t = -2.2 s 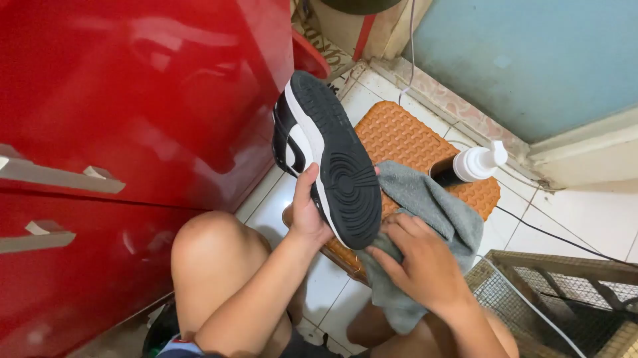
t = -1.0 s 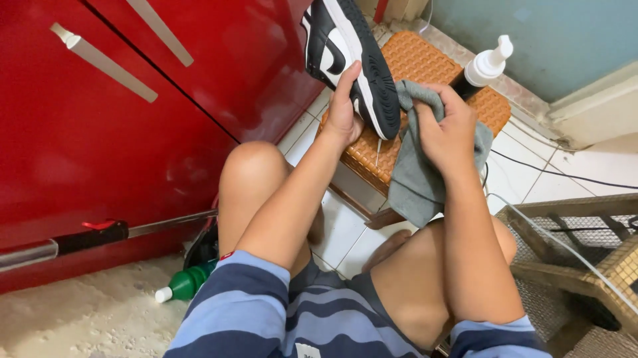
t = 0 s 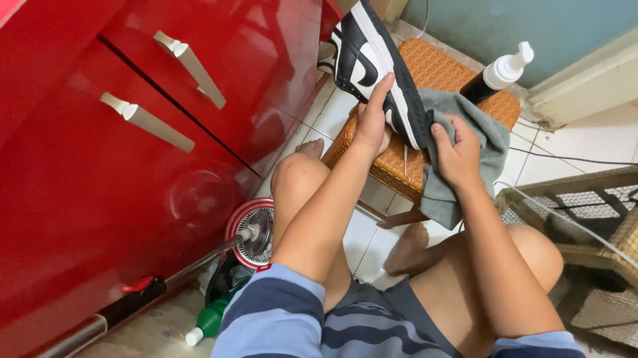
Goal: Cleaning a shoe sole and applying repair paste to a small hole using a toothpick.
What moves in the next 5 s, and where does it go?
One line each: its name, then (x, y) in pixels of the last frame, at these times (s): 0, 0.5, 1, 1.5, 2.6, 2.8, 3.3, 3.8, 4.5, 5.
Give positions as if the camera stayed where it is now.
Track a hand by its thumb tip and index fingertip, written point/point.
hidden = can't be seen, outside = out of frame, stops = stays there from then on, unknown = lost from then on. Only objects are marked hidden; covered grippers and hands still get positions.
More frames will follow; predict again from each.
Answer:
black and white sneaker: (379, 72) (382, 67) (387, 57) (389, 51) (404, 68) (406, 73) (411, 73) (412, 75) (409, 75) (405, 68)
grey cloth: (461, 154) (459, 151) (472, 119) (448, 149) (456, 159) (456, 159) (460, 160) (459, 161) stops
left hand: (393, 72)/(391, 72) (394, 64)/(393, 67) (381, 71)/(411, 59) (382, 69)/(415, 63) (383, 69)/(429, 69) (384, 71)/(432, 71) (388, 79)/(425, 79) (392, 78)/(435, 76) (389, 79)/(427, 80) (384, 74)/(429, 70)
right hand: (436, 125)/(432, 121) (446, 117)/(435, 121) (504, 72)/(498, 66) (461, 103)/(458, 88) (477, 142)/(467, 130) (473, 146)/(464, 132) (461, 149)/(455, 133) (459, 148)/(455, 133) (456, 145)/(452, 130) (469, 139)/(457, 129)

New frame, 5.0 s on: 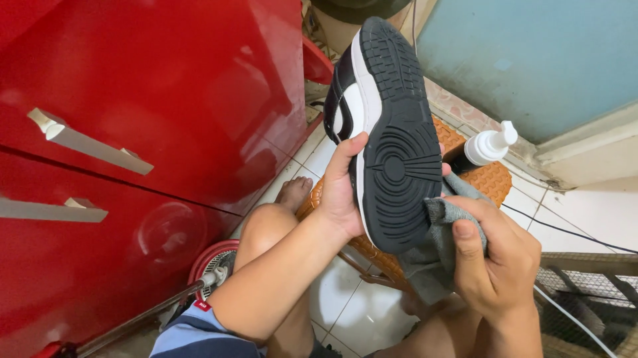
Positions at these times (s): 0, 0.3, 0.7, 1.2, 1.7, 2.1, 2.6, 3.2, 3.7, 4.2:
left hand: (363, 138)/(414, 134) (354, 139)/(405, 134) (345, 138)/(389, 133) (345, 144)/(383, 141) (346, 147)/(381, 145) (357, 150)/(393, 146) (362, 152)/(398, 148) (367, 157)/(397, 144) stops
right hand: (458, 219)/(446, 204) (459, 219)/(449, 203) (457, 222)/(447, 204) (467, 235)/(458, 208) (450, 237)/(453, 211) (440, 233)/(439, 211) (440, 224)/(437, 205) (432, 228)/(431, 206) (434, 224)/(435, 204) (433, 210)/(441, 194)

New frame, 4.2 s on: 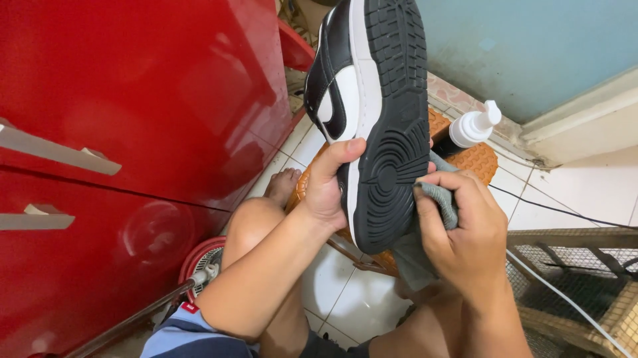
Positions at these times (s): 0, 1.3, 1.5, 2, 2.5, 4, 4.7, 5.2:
right hand: (421, 197)/(428, 180) (432, 200)/(436, 185) (420, 205)/(424, 188) (420, 202)/(425, 184) (412, 219)/(408, 201) (416, 216)/(416, 196) (416, 214)/(418, 193) (417, 208)/(419, 187)

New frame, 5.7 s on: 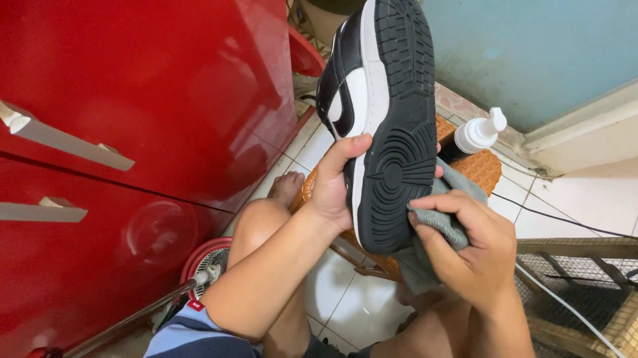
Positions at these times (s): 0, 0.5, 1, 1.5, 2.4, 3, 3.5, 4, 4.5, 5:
black and white sneaker: (382, 116) (376, 111) (375, 108) (395, 116) (393, 119) (413, 113) (416, 111) (415, 108) stops
grey cloth: (435, 227) (429, 277) stops
left hand: (361, 143)/(391, 133) (337, 135)/(373, 128) (333, 141)/(371, 122) (331, 155)/(377, 127) (345, 141)/(379, 132) (381, 160)/(405, 131) (386, 159)/(409, 131) (386, 154)/(409, 131) stops
right hand: (420, 225)/(416, 205) (438, 183)/(454, 144) (447, 179)/(455, 166) (388, 212)/(470, 143) (391, 197)/(463, 129) (391, 198)/(472, 120) (395, 192)/(473, 120) (395, 188)/(471, 119) (395, 187)/(466, 119) (394, 188)/(465, 117)

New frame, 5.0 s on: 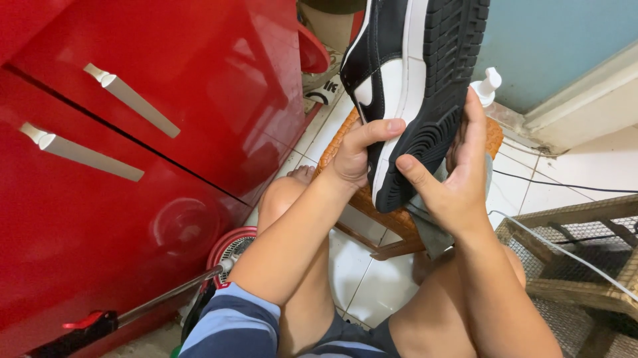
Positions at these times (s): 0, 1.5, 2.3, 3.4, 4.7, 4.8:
black and white sneaker: (414, 85) (375, 87) (375, 90) (374, 92) (408, 96) (390, 94)
black bottle with white pump: (483, 92) (483, 92) (483, 92) (483, 92) (511, 97) (515, 92)
left hand: (391, 129)/(410, 108) (339, 90)/(372, 82) (334, 91)/(364, 84) (334, 92)/(364, 86) (373, 101)/(398, 103) (350, 104)/(381, 96)
right hand: (403, 160)/(463, 90) (527, 101)/(556, 76) (527, 98)/(550, 80) (516, 101)/(539, 81) (456, 116)/(479, 98) (464, 114)/(484, 94)

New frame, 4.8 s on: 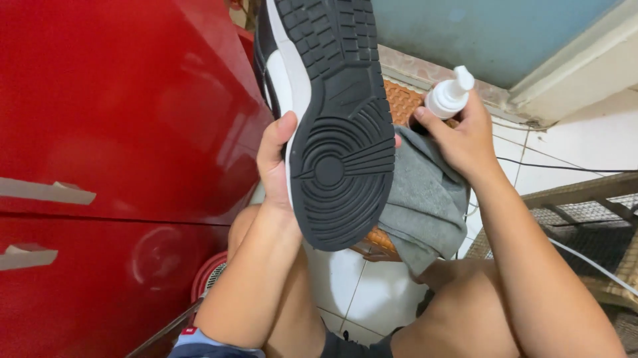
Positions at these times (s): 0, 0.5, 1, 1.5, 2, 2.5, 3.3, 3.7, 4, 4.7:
black and white sneaker: (329, 111) (321, 114) (310, 121) (319, 116) (319, 118) (317, 114) (359, 130) (363, 131) stops
black bottle with white pump: (444, 100) (516, 144) (459, 177) (445, 190) (447, 195) (437, 194) (449, 171) (441, 170) stops
left hand: (288, 129)/(321, 114) (271, 136)/(305, 129) (272, 140)/(300, 135) (277, 139)/(302, 138) (280, 139)/(304, 132) (286, 141)/(312, 126) (311, 153)/(335, 128) (320, 159)/(343, 134) (321, 163)/(352, 152) (325, 165)/(355, 151)
right hand: (417, 115)/(435, 89) (488, 167)/(525, 110) (495, 164)/(433, 176) (467, 180)/(423, 172) (477, 201)/(425, 176) (444, 187)/(410, 177) (445, 162)/(441, 144) (430, 163)/(433, 146) (427, 163)/(431, 145) (422, 160)/(436, 147)

